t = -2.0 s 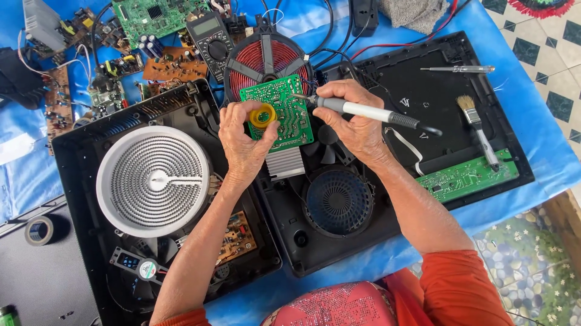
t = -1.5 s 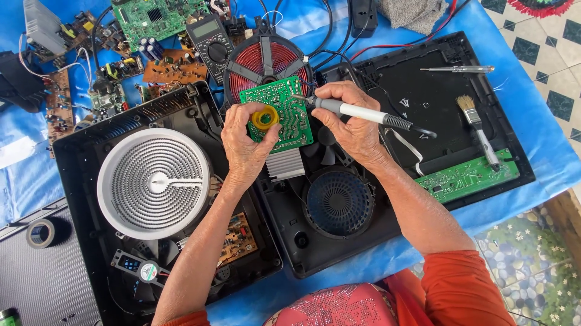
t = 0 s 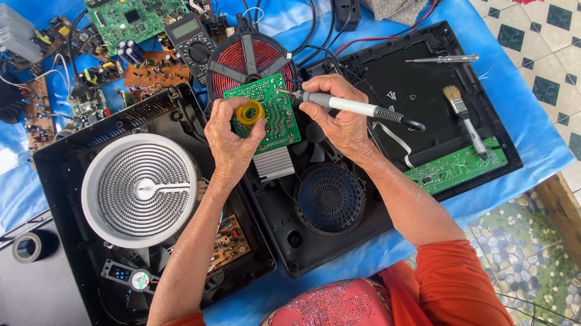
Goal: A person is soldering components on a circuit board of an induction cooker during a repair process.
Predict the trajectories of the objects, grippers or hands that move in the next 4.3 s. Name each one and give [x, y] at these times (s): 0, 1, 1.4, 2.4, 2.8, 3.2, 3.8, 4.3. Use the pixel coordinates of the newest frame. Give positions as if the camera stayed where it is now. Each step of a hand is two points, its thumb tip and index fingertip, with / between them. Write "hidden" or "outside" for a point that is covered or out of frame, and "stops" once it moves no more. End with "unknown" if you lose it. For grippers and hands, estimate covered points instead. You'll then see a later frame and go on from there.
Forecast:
white and grey soldering iron: [340, 103] [334, 106] [333, 106] [333, 107] [329, 111] [328, 111] [327, 112] [325, 115]
right hand: [299, 99]/[306, 89] [297, 104]/[303, 94] [296, 104]/[302, 93] [296, 104]/[303, 94] [296, 106]/[300, 94] [296, 106]/[299, 95] [294, 108]/[298, 95] [293, 110]/[295, 97]

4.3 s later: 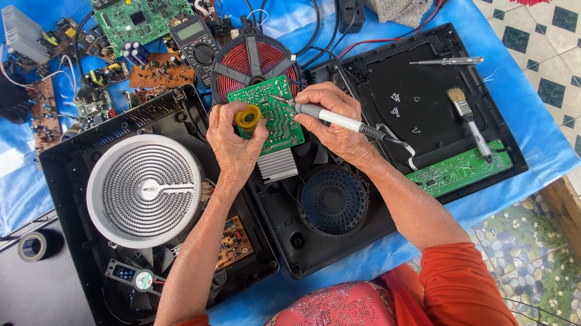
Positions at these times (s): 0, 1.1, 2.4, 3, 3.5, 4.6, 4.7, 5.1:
white and grey soldering iron: [329, 116] [329, 117] [326, 120] [322, 121] [322, 122] [324, 130] stops
right hand: [296, 111]/[299, 98] [296, 112]/[298, 101] [295, 115]/[296, 102] [292, 118]/[294, 106] [292, 118]/[293, 106] [297, 118]/[294, 110] stops

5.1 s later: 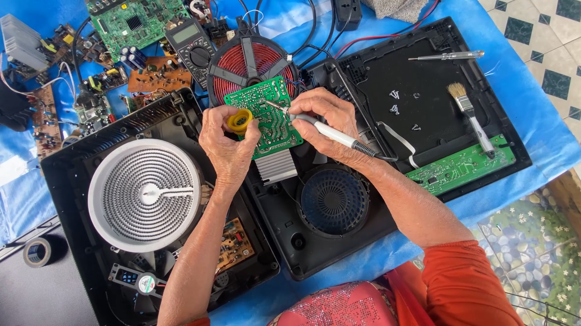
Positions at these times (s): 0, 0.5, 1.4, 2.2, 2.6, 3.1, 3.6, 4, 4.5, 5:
white and grey soldering iron: [321, 128] [325, 126] [322, 127] [314, 130] [314, 128] [312, 129] stops
left hand: [255, 117]/[238, 111] [261, 118]/[244, 110] [254, 114]/[235, 107] [254, 114]/[235, 109] [253, 113]/[234, 107] [251, 114]/[232, 109] [251, 116]/[233, 111] [249, 115]/[230, 110] [249, 115]/[230, 110] [246, 114]/[226, 110]
right hand: [295, 117]/[292, 111] [297, 114]/[295, 110] [294, 116]/[293, 109] [288, 123]/[286, 111] [288, 123]/[286, 109] [286, 125]/[285, 111] [287, 124]/[285, 113] [284, 127]/[283, 114] stops

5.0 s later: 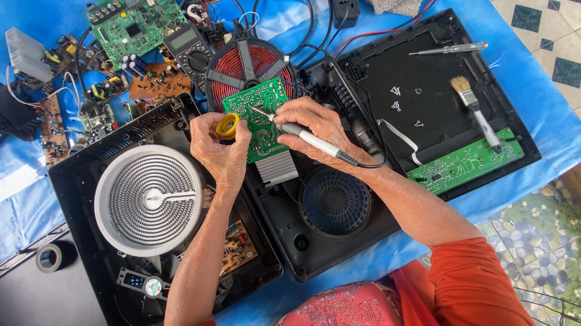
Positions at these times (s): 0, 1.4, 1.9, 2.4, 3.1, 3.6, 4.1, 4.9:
white and grey soldering iron: [307, 136] [306, 139] [316, 127] [316, 118] [348, 74] [361, 66] [354, 72] [355, 78]
yellow solder wire spool: [228, 126] [229, 128] [228, 128] [226, 134] [238, 142] [253, 118] [263, 116] [262, 115]
left hand: [243, 119]/[222, 116] [244, 121]/[226, 120] [241, 120]/[223, 119] [242, 128]/[225, 125] [254, 146]/[239, 134] [269, 125]/[256, 114] [279, 121]/[266, 112] [278, 118]/[265, 110]
right hand: [280, 135]/[278, 119] [277, 137]/[276, 120] [286, 127]/[286, 118] [290, 120]/[287, 106] [335, 71]/[321, 69] [325, 75]/[334, 61] [320, 80]/[326, 73] [320, 81]/[326, 75]

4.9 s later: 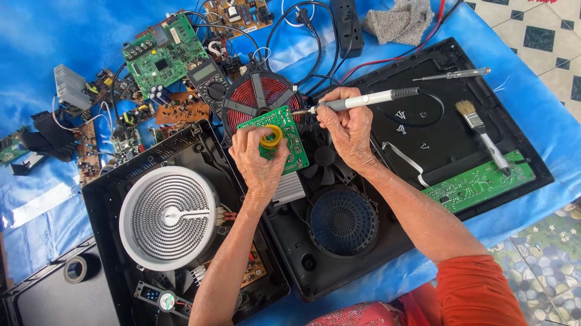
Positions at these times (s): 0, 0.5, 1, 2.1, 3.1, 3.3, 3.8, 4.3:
white and grey soldering iron: [354, 102] [357, 102] [353, 107] [347, 111] [342, 115] [341, 116] [337, 118] [337, 119]
right hand: [321, 106]/[327, 100] [322, 105]/[328, 99] [318, 107]/[324, 100] [313, 112]/[318, 106] [310, 118]/[314, 110] [309, 117]/[314, 109] stops

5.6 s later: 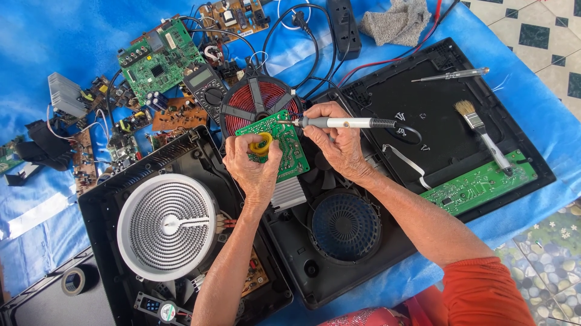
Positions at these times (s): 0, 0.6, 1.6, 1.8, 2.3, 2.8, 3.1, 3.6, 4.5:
left hand: [276, 139]/[262, 141] [275, 142]/[262, 144] [274, 137]/[260, 140] [271, 137]/[258, 140] [268, 137]/[256, 142] [269, 138]/[256, 142] [268, 140]/[256, 142] stops

